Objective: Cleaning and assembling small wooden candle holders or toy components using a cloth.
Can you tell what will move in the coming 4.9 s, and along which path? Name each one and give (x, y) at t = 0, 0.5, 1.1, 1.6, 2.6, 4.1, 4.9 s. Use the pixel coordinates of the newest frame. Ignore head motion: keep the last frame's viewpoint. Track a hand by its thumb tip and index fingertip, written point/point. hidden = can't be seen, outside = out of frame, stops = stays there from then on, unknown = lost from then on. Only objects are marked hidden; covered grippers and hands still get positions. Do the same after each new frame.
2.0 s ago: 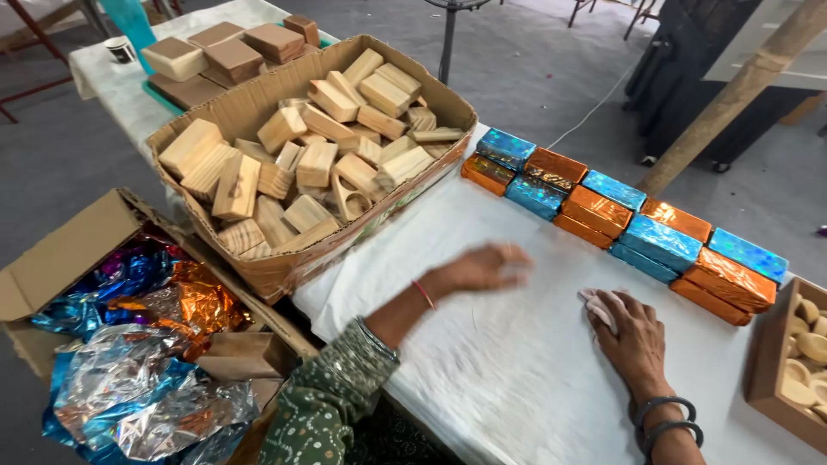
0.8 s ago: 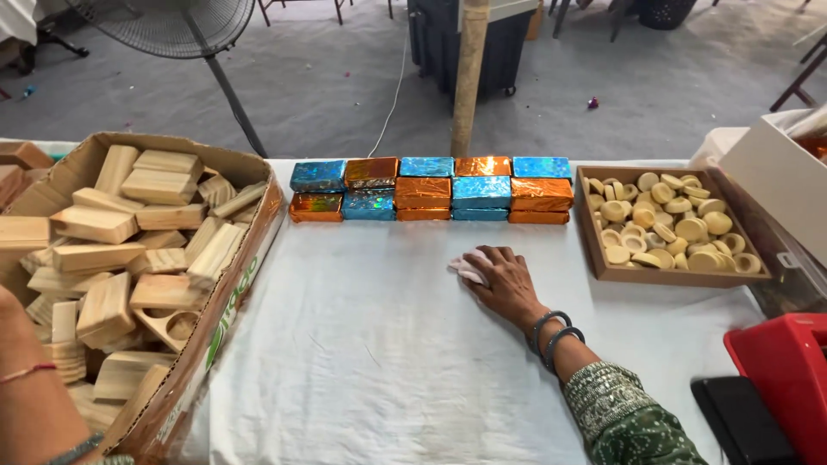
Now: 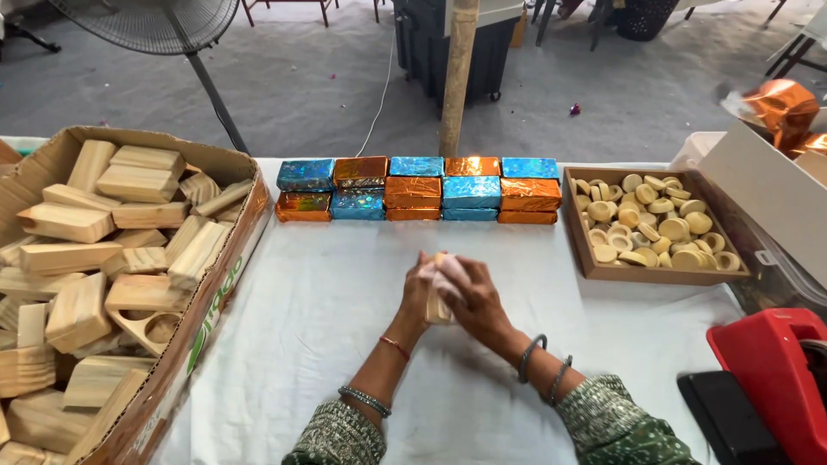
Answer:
wooden two-hole holder with swivel lid: (438, 294) (460, 319) (440, 268) (453, 283) (461, 295) (458, 317) (431, 283)
small pale pink cloth: (447, 274) (472, 271) (454, 294) (476, 272) (486, 269) (472, 282) (452, 308)
left hand: (422, 253)/(445, 257) (443, 265)/(468, 274) (417, 257)/(436, 254) (445, 266)/(454, 255) (451, 268)/(469, 253) (451, 274)/(475, 291) (410, 262)/(438, 261)
right hand: (444, 289)/(443, 264) (462, 282)/(464, 263) (443, 299)/(438, 275) (467, 278)/(471, 254) (472, 276)/(474, 252) (467, 278)/(464, 254) (430, 323)/(443, 275)

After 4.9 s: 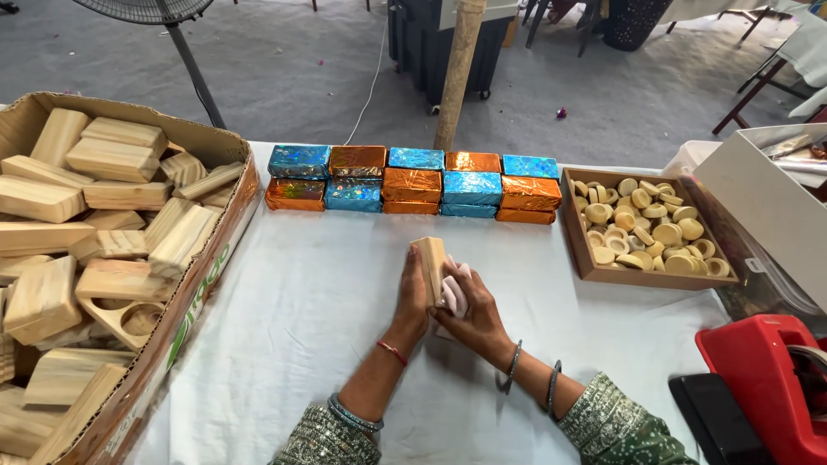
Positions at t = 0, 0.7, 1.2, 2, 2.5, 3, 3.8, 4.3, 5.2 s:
wooden two-hole holder with swivel lid: (429, 270) (447, 274) (450, 262) (464, 252) (432, 261) (427, 243) (441, 267) (459, 299) (441, 296)
small pale pink cloth: (452, 294) (489, 259) (459, 287) (473, 306) (467, 277) (441, 313) (476, 279) (487, 262) (481, 272)
left hand: (409, 247)/(436, 249) (432, 253)/(457, 266) (433, 252)/(458, 261) (457, 266)/(454, 240) (434, 251)/(448, 252) (415, 249)/(422, 240) (416, 246)/(447, 257) (456, 261)/(475, 273) (449, 260)/(463, 280)
right hand: (430, 308)/(445, 261) (476, 260)/(496, 226) (447, 290)/(451, 263) (474, 277)/(464, 273) (463, 291)/(464, 266) (435, 325)/(431, 296) (476, 279)/(476, 268) (482, 255)/(484, 239) (467, 286)/(472, 244)

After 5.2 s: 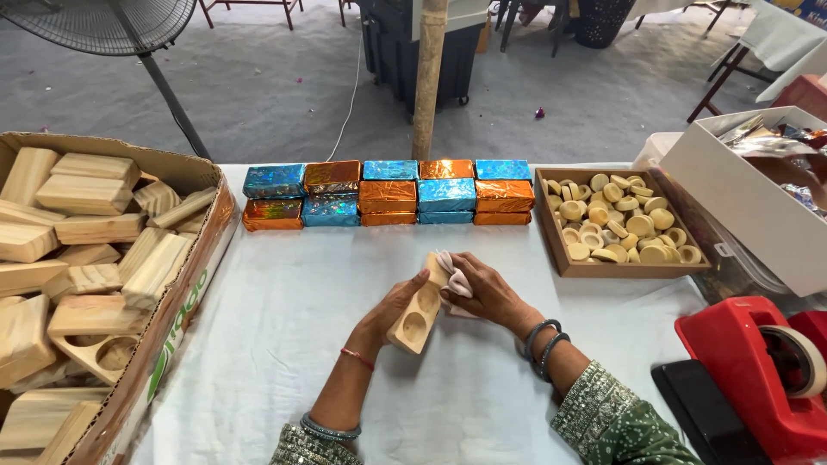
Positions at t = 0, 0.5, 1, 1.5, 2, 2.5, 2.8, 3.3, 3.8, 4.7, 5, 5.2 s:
wooden two-hole holder with swivel lid: (420, 307) (424, 309) (433, 298) (430, 297) (400, 274) (414, 282) (419, 274) (408, 273) (414, 273) (413, 277) (415, 275) (421, 276)
small pale pink cloth: (456, 280) (461, 281) (456, 307) (454, 296) (421, 308) (467, 280) (472, 275) (443, 283) (457, 296) (447, 281) (451, 277) (454, 301)
left hand: (425, 271)/(441, 289) (428, 269)/(433, 274) (406, 263)/(423, 252) (399, 262)/(417, 252) (359, 264)/(376, 254) (393, 259)/(407, 259) (409, 262)/(421, 260) (415, 268)/(425, 263) (415, 269)/(426, 262) (420, 270)/(429, 263) (424, 271)/(432, 264) (427, 273)/(433, 264)
right hand: (444, 295)/(445, 253) (454, 290)/(449, 253) (455, 274)/(444, 274) (443, 283)/(437, 285) (410, 336)/(417, 281) (460, 308)/(450, 272) (464, 296)/(466, 263) (440, 317)/(431, 278) (456, 292)/(452, 278) (448, 304)/(438, 284) stops

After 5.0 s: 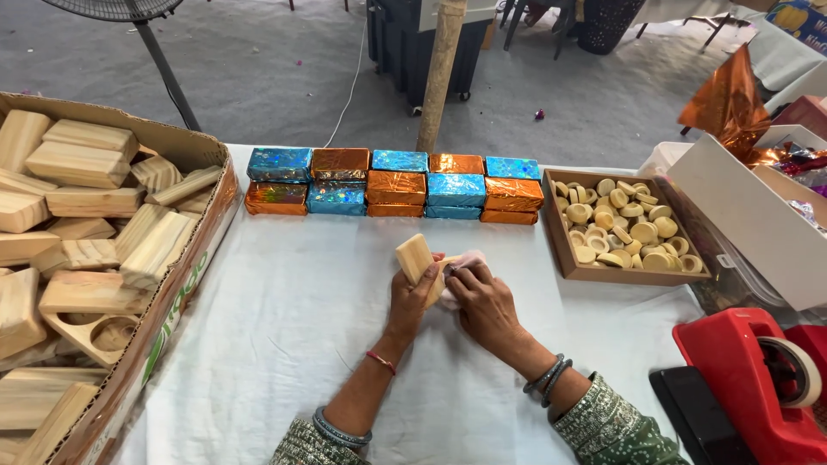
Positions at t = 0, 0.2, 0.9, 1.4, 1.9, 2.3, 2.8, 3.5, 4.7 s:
small pale pink cloth: (460, 274) (460, 297) (499, 243) (462, 271) (455, 278) (461, 282) (468, 261) (489, 249) (472, 277)
left hand: (434, 265)/(441, 259) (437, 268)/(443, 259) (421, 255)/(427, 252) (412, 254)/(422, 255) (422, 260)/(427, 255) (414, 256)/(423, 258) (413, 255)/(424, 258) (422, 259)/(431, 259) (434, 265)/(435, 259)
right hand: (459, 299)/(448, 281) (459, 299)/(451, 280) (493, 264)/(488, 247) (465, 297)/(453, 265) (460, 294)/(459, 263) (462, 290)/(455, 273) (470, 294)/(449, 275) (483, 264)/(478, 252) (464, 279)/(464, 264)

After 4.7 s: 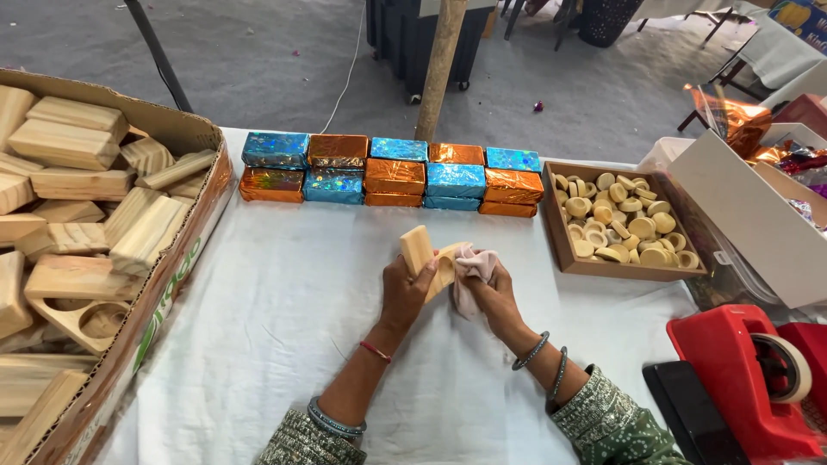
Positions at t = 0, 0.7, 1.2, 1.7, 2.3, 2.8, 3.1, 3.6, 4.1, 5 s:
wooden two-hole holder with swivel lid: (428, 261) (427, 261) (430, 265) (425, 257) (437, 267) (434, 275) (421, 273) (423, 254) (417, 271) (405, 262)
small pale pink cloth: (472, 271) (475, 274) (492, 259) (451, 276) (518, 231) (457, 297) (467, 287) (460, 290) (464, 283) (444, 300)
left hand: (434, 258)/(434, 252) (425, 257)/(432, 254) (416, 254)/(428, 252) (410, 255)/(422, 247) (422, 254)/(435, 256) (445, 268)/(447, 269) (414, 251)/(417, 248) (424, 257)/(422, 240) (401, 240)/(426, 242) (385, 245)/(398, 243)
right hand: (463, 273)/(463, 258) (468, 274)/(468, 263) (479, 256)/(478, 248) (448, 295)/(451, 265) (511, 246)/(511, 233) (456, 305)/(448, 275) (450, 293)/(456, 267) (437, 301)/(460, 278) (461, 282)/(462, 281) (423, 324)/(436, 276)

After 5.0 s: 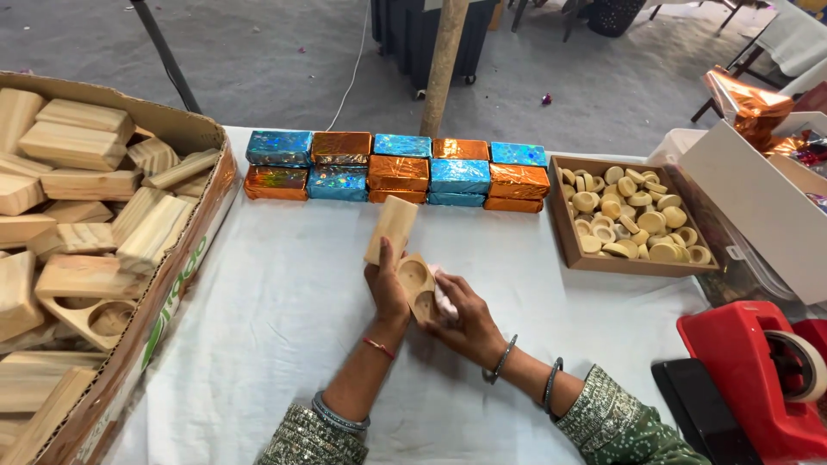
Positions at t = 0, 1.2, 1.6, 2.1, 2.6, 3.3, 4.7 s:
wooden two-hole holder with swivel lid: (404, 258) (429, 252) (432, 253) (437, 251) (442, 256) (428, 246) (467, 268)
small pale pink cloth: (443, 297) (486, 275) (451, 303) (480, 269) (485, 264) (478, 289) (507, 295)
left hand: (384, 242)/(398, 239) (442, 258)/(427, 237) (440, 261)/(434, 236) (453, 267)/(444, 236) (461, 273)/(452, 238) (435, 253)/(429, 228) (481, 281)/(483, 250)
right hand: (422, 321)/(435, 273) (479, 254)/(492, 254) (443, 307)/(439, 284) (490, 255)/(494, 247) (471, 264)/(494, 240) (477, 315)/(471, 276) (505, 280)/(496, 271)

